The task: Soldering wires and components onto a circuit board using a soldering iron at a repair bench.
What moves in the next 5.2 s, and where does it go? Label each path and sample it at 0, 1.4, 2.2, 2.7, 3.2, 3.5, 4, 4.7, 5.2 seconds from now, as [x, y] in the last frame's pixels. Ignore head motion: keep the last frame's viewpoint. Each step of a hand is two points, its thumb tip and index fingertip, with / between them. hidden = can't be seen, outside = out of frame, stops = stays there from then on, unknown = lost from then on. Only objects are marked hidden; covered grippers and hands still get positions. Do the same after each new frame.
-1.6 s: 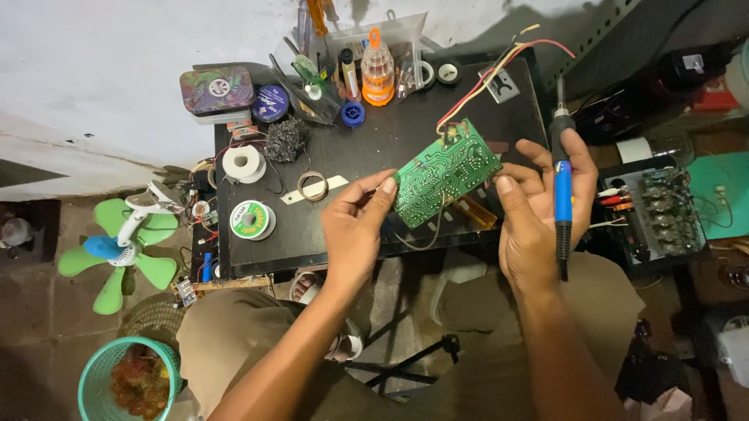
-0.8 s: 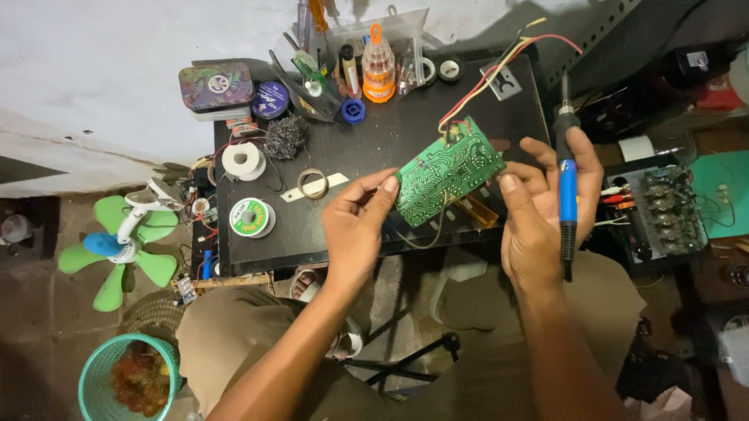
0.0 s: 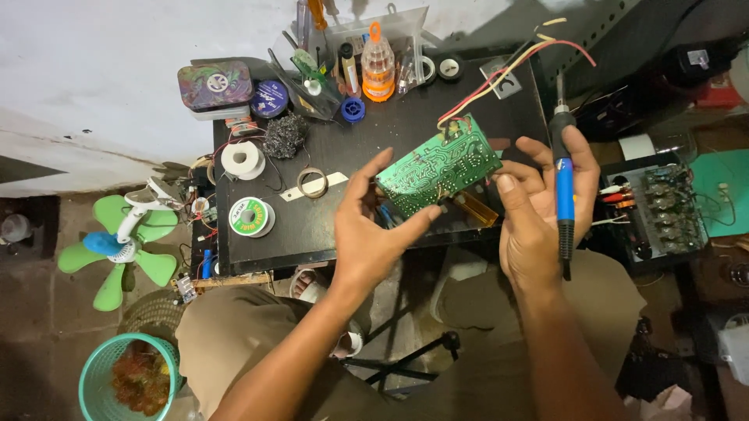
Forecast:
green circuit board: [439, 166] [430, 191] [433, 170] [452, 227] [457, 235] [459, 235] [458, 237] stops
blue soldering iron: [564, 174] [561, 173] [587, 178] [548, 168] stops
gray wire with blue end: [390, 219] [402, 260] [425, 249] [328, 220] [386, 213] [390, 217] [385, 218] stops
left hand: [436, 217]/[384, 153] [398, 182]/[412, 182] [400, 181]/[406, 173] [422, 246]/[433, 242] [436, 259]/[440, 268] [441, 260]/[445, 271] [435, 270]/[447, 275] [452, 272]/[451, 283] [449, 275]/[449, 287]
right hand: [503, 175]/[575, 132] [501, 179]/[568, 131] [532, 167]/[600, 136] [510, 172]/[544, 128] [516, 177]/[547, 130] [518, 182]/[550, 131] stops

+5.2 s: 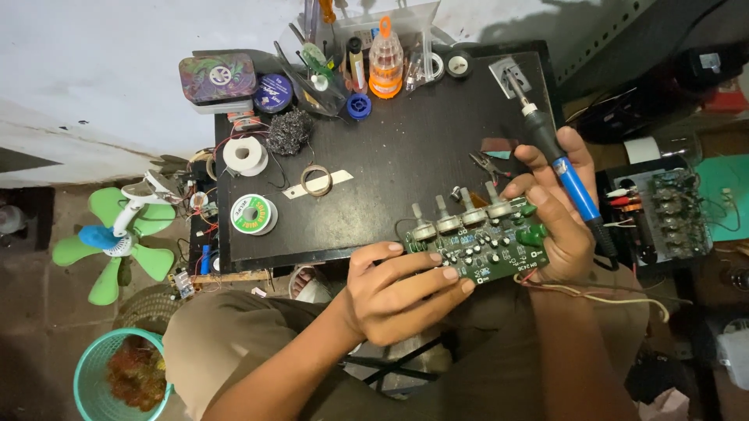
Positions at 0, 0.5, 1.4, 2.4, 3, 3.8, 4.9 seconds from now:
green circuit board: [475, 246] [477, 243] [477, 242] [478, 243] [479, 242] [479, 242] [442, 200]
gray wire with blue end: [397, 225] [402, 219] [403, 216] [402, 218] [402, 218] [403, 218] [429, 270]
left hand: [464, 281]/[465, 294] [458, 277]/[464, 285] [462, 272]/[466, 280] [458, 276]/[465, 281] [463, 279]/[464, 284] [464, 276]/[464, 281] [419, 208]/[415, 200]
right hand: [533, 190]/[566, 132] [536, 188]/[569, 132] [538, 189]/[573, 132] [538, 189]/[573, 134] [540, 189]/[575, 134] [539, 187]/[573, 133] [510, 182]/[550, 138]

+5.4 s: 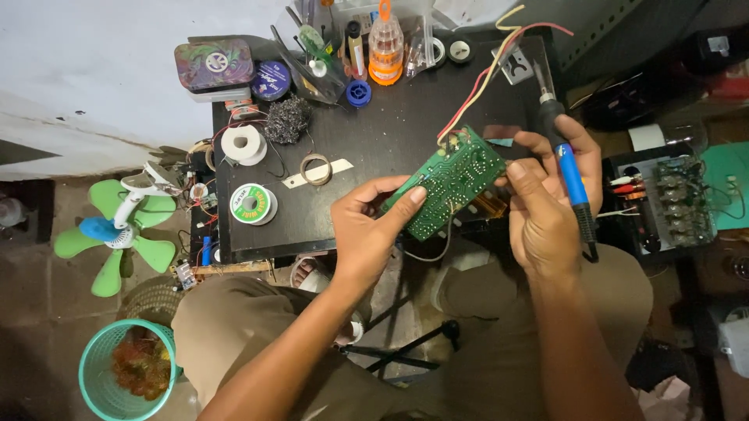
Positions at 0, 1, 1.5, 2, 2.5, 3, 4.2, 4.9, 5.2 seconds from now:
green circuit board: [445, 184] [452, 163] [427, 153] [422, 147] stops
blue soldering iron: [566, 160] [563, 158] [572, 161] [574, 161] [568, 162] [569, 160] [525, 179] [538, 170] [562, 168]
gray wire with blue end: [431, 260] [424, 236] [408, 216] [400, 209] [395, 209] [405, 213] [441, 195] [452, 194] [461, 190]
left hand: [420, 192]/[415, 183] [412, 167]/[416, 162] [396, 151]/[401, 149] [376, 147]/[384, 138] [359, 188]/[370, 177] [373, 182]/[387, 163] [437, 197]/[436, 162] [440, 197]/[444, 169] [431, 207]/[442, 180]
right hand: [512, 164]/[558, 122] [515, 149]/[560, 123] [523, 150]/[572, 125] [528, 147]/[577, 121] [522, 151]/[569, 123] [523, 151]/[570, 122] [462, 186]/[518, 143] [477, 172]/[531, 132] [499, 162]/[563, 129]

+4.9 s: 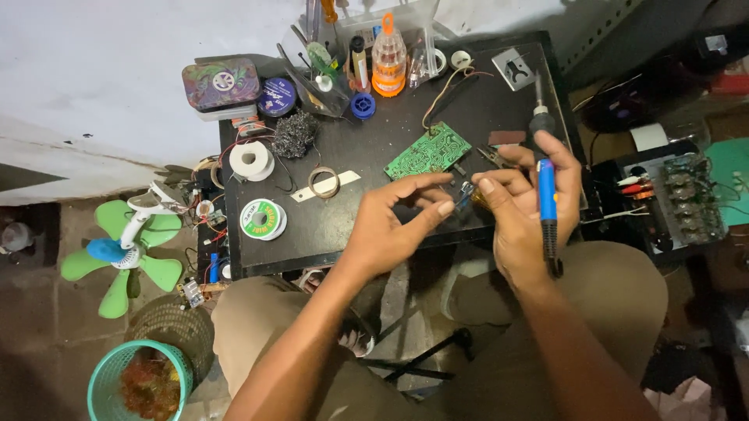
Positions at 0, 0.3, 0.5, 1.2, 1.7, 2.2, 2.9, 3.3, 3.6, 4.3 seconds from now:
blue soldering iron: [547, 175] [571, 172] [567, 173] [543, 181] [539, 184] [541, 184] [527, 192] [512, 196] [504, 199] [538, 189]
gray wire with blue end: [461, 202] [470, 198] [467, 199] hidden hidden hidden [444, 207] [436, 192] [434, 191] [455, 203]
left hand: [450, 206]/[452, 178] [441, 217]/[450, 189] [450, 217]/[455, 196] [479, 203]/[487, 197] [487, 202]/[486, 200] [487, 204]/[487, 201] [423, 184]/[425, 179] [442, 212]/[445, 198] [437, 210]/[444, 204] [440, 186]/[404, 150]
right hand: [486, 180]/[537, 138] [507, 169]/[570, 134] [504, 168]/[565, 135] [483, 178]/[539, 145] [480, 188]/[535, 150] [483, 185]/[538, 149] [468, 195]/[521, 156] [456, 201]/[507, 162] [449, 206]/[499, 163] [477, 191]/[534, 153]

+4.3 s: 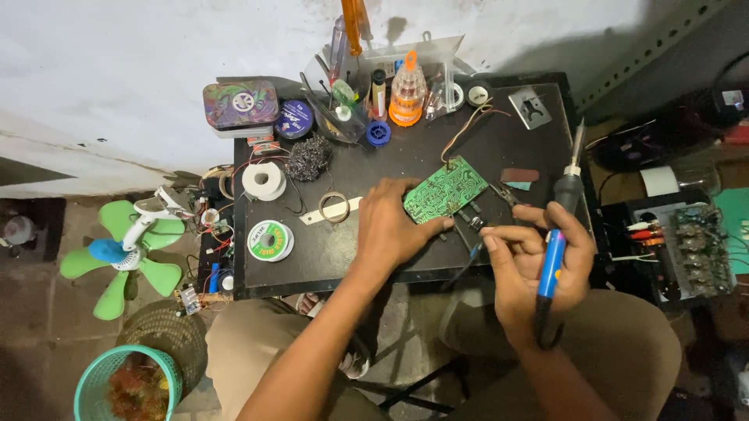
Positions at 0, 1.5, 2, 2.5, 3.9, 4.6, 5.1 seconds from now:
green circuit board: [445, 191] [424, 174] [425, 179] [421, 180] [542, 292] [499, 259] [466, 227]
blue soldering iron: [555, 243] [584, 253] [579, 254] [578, 255] [571, 186] [572, 238] [579, 235]
gray wire with blue end: [468, 247] [456, 261] [454, 261] [452, 258] hidden hidden [483, 248]
left hand: [452, 223]/[418, 183] [386, 179]/[386, 172] [394, 189]/[389, 178] [394, 190]/[388, 182] [514, 323]/[508, 343] [486, 280]/[467, 267] [446, 228]/[428, 225]
right hand: [492, 238]/[553, 207] [518, 235]/[591, 215] [514, 235]/[585, 214] [512, 237]/[585, 214] [590, 241]/[579, 197] [544, 239]/[581, 194] [518, 224]/[582, 195]

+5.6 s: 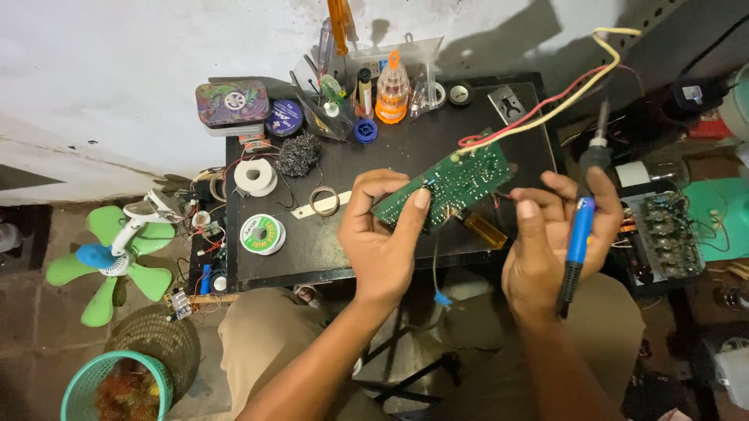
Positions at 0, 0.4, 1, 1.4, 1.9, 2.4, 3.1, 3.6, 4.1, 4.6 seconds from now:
green circuit board: [445, 189] [501, 228] [532, 251] [528, 245] [486, 215] [478, 205] [473, 201] stops
blue soldering iron: [583, 215] [585, 202] [584, 203] [597, 206] [590, 208] stops
gray wire with blue end: [435, 271] hidden hidden hidden [473, 282] [467, 284] [460, 281] [459, 277] stops
left hand: [418, 192]/[406, 190] [483, 254]/[475, 247] [509, 277]/[511, 291] [502, 276]/[499, 273] [478, 226]/[463, 223] [462, 210]/[457, 193] [453, 203]/[447, 189] [452, 202]/[447, 186] [450, 199]/[442, 189] [442, 205]/[442, 184]
right hand: [529, 201]/[594, 174] [555, 239]/[589, 166] [583, 211]/[594, 169] [584, 245]/[601, 169] [539, 202]/[602, 168] stops

